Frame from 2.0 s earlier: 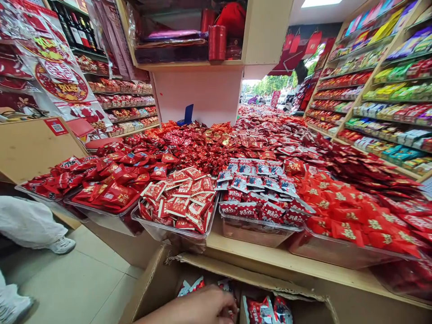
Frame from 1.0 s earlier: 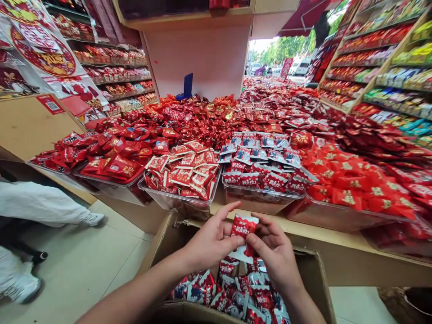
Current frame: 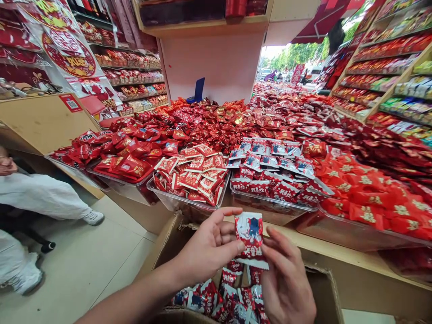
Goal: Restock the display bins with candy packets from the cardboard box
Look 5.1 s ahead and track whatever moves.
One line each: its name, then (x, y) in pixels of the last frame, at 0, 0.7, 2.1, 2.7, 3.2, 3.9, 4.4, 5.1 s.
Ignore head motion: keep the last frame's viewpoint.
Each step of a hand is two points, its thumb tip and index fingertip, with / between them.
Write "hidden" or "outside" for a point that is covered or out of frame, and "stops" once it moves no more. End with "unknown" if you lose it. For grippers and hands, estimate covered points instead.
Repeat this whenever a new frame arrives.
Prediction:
red and white candy packets: (249, 237) (246, 248) (234, 165) (239, 165) (241, 164) hidden hidden hidden
left hand: (250, 244)/(242, 214) (240, 250)/(237, 223) (229, 168)/(233, 152) (231, 166)/(237, 164) (230, 168)/(235, 167) (238, 156)/(243, 148) (231, 159)/(241, 154) (227, 156)/(233, 161)
right hand: (265, 266)/(262, 249) (264, 251)/(266, 241) (249, 169)/(241, 167) (254, 171)/(242, 168) (250, 171)/(244, 172) (253, 174)/(248, 168) (231, 163)/(231, 164) (235, 161)/(232, 155)

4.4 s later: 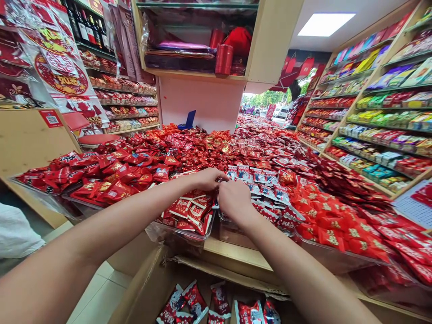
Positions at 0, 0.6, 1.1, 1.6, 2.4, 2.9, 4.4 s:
left hand: (222, 187)/(230, 182) (218, 184)/(223, 188) (224, 190)/(232, 184) (224, 192)/(230, 184) outside outside (214, 224)/(213, 211)
right hand: (222, 192)/(222, 192) (226, 190)/(222, 183) (276, 165)/(276, 163) (273, 171)/(275, 172) outside outside (254, 211)/(246, 206)

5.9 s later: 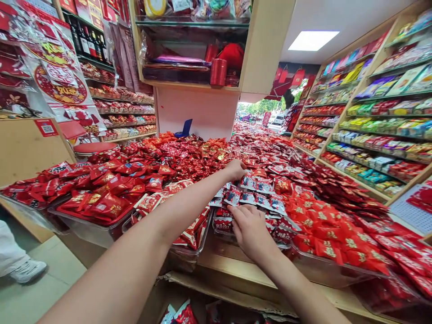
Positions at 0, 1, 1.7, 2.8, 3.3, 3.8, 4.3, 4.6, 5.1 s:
red and white candy packet: hidden hidden hidden outside (241, 286) (232, 322) (261, 271) (236, 184) hidden
left hand: (248, 171)/(246, 170) (237, 230)/(245, 229) outside outside (244, 296)/(248, 276) outside/(227, 301) (212, 282)/(218, 275) (234, 189)/(231, 172) (228, 174)/(224, 165)
right hand: (235, 220)/(227, 208) (241, 242)/(233, 226) unknown

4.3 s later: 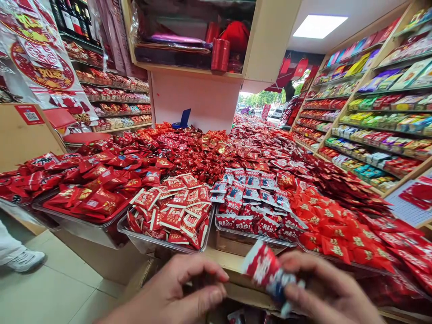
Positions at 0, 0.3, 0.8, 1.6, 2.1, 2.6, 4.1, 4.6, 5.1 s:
red and white candy packet: (271, 274) (244, 180) hidden hidden hidden hidden hidden hidden hidden
left hand: (219, 290)/(225, 280) (242, 186)/(238, 166) (231, 169)/(226, 158) (268, 187)/(265, 181) (223, 172)/(224, 174) (241, 170)/(237, 170) unknown
right hand: (291, 266)/(285, 252) (257, 187)/(260, 184) (258, 181)/(254, 180) (285, 199)/(278, 192) (272, 189)/(269, 184) (248, 179)/(248, 174) unknown

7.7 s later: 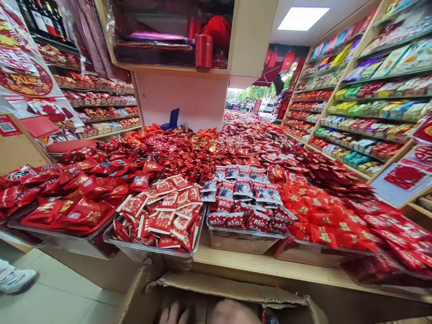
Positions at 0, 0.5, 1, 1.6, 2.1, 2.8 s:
red and white candy packet: hidden hidden hidden (238, 285) (306, 205) (268, 173)

